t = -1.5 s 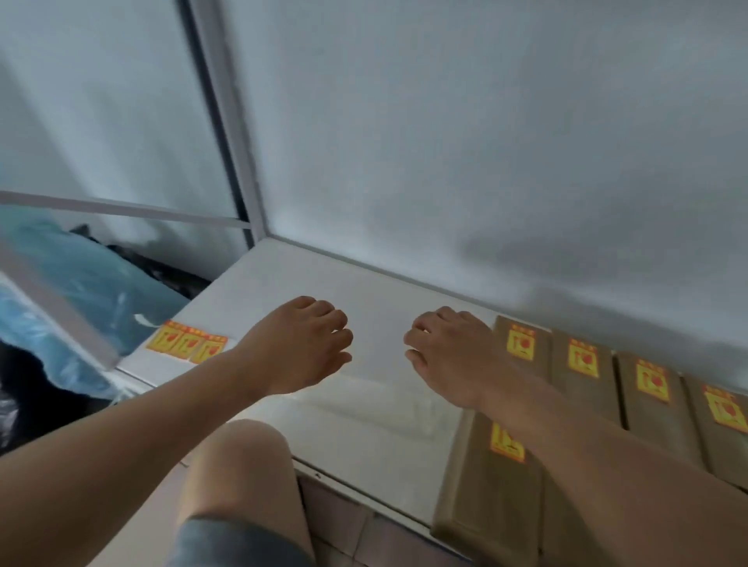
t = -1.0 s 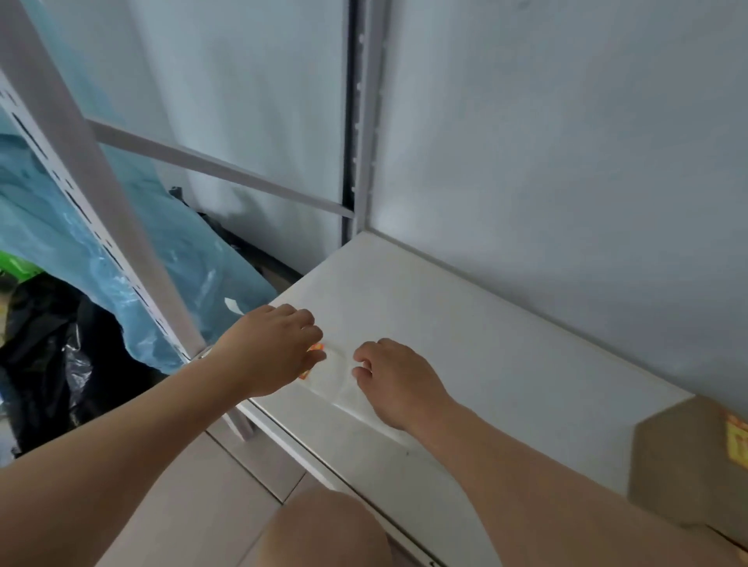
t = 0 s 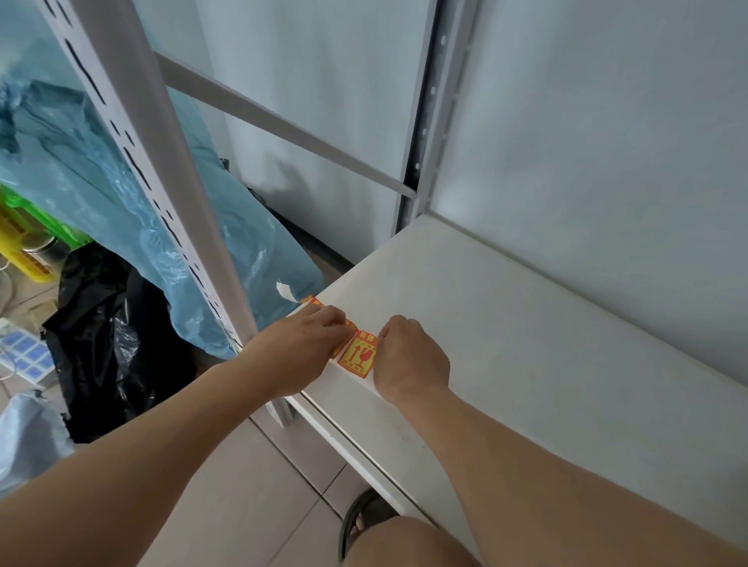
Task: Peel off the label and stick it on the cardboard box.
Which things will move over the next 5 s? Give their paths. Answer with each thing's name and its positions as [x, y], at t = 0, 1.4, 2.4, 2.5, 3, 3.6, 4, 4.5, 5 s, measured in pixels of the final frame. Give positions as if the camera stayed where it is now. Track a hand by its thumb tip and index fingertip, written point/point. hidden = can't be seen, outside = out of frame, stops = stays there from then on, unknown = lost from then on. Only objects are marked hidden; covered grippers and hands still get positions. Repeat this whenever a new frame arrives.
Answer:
yellow and red fragile label: [359, 354] [516, 419] hidden hidden hidden hidden hidden outside outside
left hand: [341, 357]/[362, 324] [415, 372]/[417, 339] unknown
right hand: [360, 361]/[386, 329] [532, 394]/[527, 400] unknown

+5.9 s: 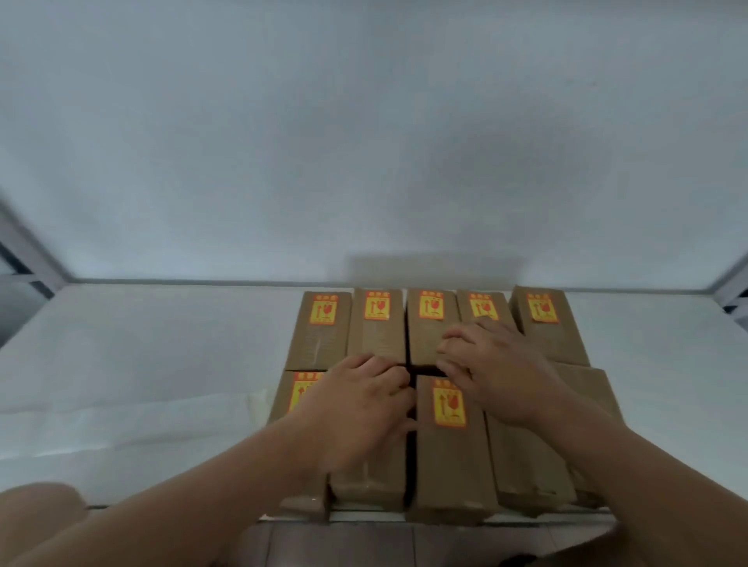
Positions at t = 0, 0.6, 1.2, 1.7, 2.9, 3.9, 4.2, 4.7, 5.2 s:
yellow and red fragile label: hidden hidden outside outside outside [324, 375] [467, 374] [593, 393] [587, 393]
left hand: [414, 416]/[407, 405] [27, 386]/[17, 389] outside outside outside [295, 385]/[297, 367] [428, 379]/[426, 351] [587, 453]/[566, 407] [594, 474]/[577, 428]
right hand: [442, 359]/[439, 358] [120, 345]/[139, 343] outside outside outside [322, 353]/[325, 354] [463, 350]/[469, 354] [593, 377]/[598, 378] [585, 381]/[587, 374]

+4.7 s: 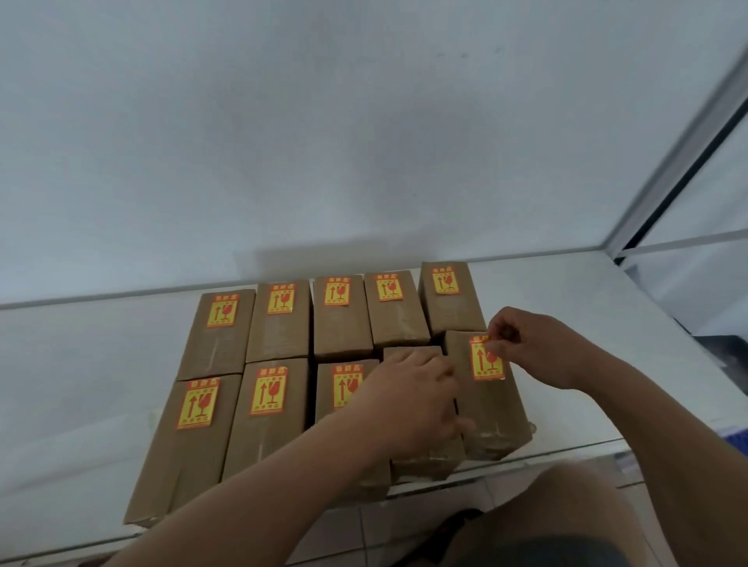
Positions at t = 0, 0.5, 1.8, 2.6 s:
left hand: [473, 416]/[461, 374] [485, 434]/[475, 393] stops
right hand: [485, 343]/[490, 343] [482, 347]/[484, 340] [475, 371]/[466, 341] [482, 371]/[475, 342]

